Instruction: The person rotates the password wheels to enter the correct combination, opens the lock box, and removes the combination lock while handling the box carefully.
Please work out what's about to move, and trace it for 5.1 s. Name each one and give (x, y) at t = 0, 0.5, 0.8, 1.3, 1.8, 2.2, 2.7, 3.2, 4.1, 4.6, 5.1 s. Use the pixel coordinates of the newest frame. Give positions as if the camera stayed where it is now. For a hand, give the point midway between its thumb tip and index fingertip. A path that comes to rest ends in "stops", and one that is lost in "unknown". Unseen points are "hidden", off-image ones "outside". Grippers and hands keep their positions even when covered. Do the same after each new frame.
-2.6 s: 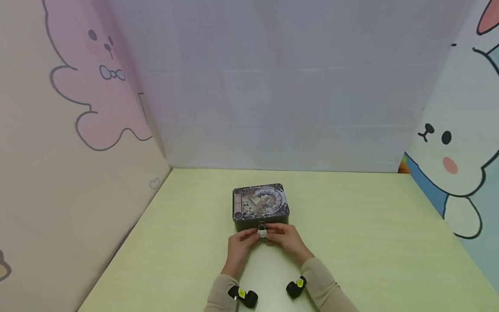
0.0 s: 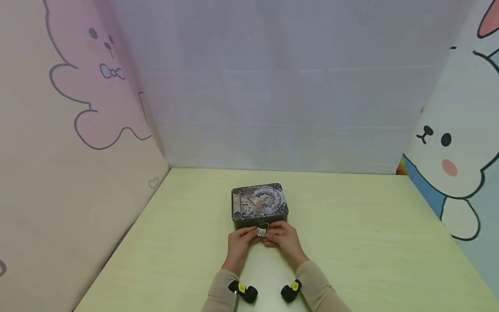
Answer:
small silver combination padlock: (262, 231) (264, 231) (268, 232) (278, 233) (292, 243) (303, 255) (311, 274) (315, 291) (316, 298) stops
left hand: (257, 230) (259, 230) (262, 230) (272, 232) (286, 241) (296, 254) (304, 272) (309, 290) (312, 297) stops
right hand: (267, 231) (269, 231) (273, 230) (283, 231) (297, 240) (306, 252) (315, 271) (319, 289) (320, 297) unknown

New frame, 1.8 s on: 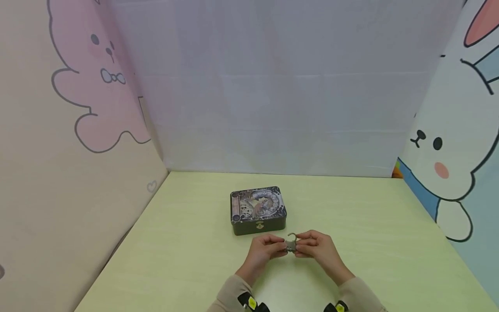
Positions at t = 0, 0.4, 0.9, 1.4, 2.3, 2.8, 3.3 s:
small silver combination padlock: (291, 245) (301, 257) (310, 276) (314, 293) (315, 300) stops
left hand: (284, 243) (294, 255) (303, 274) (308, 292) (311, 299) stops
right hand: (295, 241) (305, 253) (313, 273) (318, 291) (319, 299) unknown

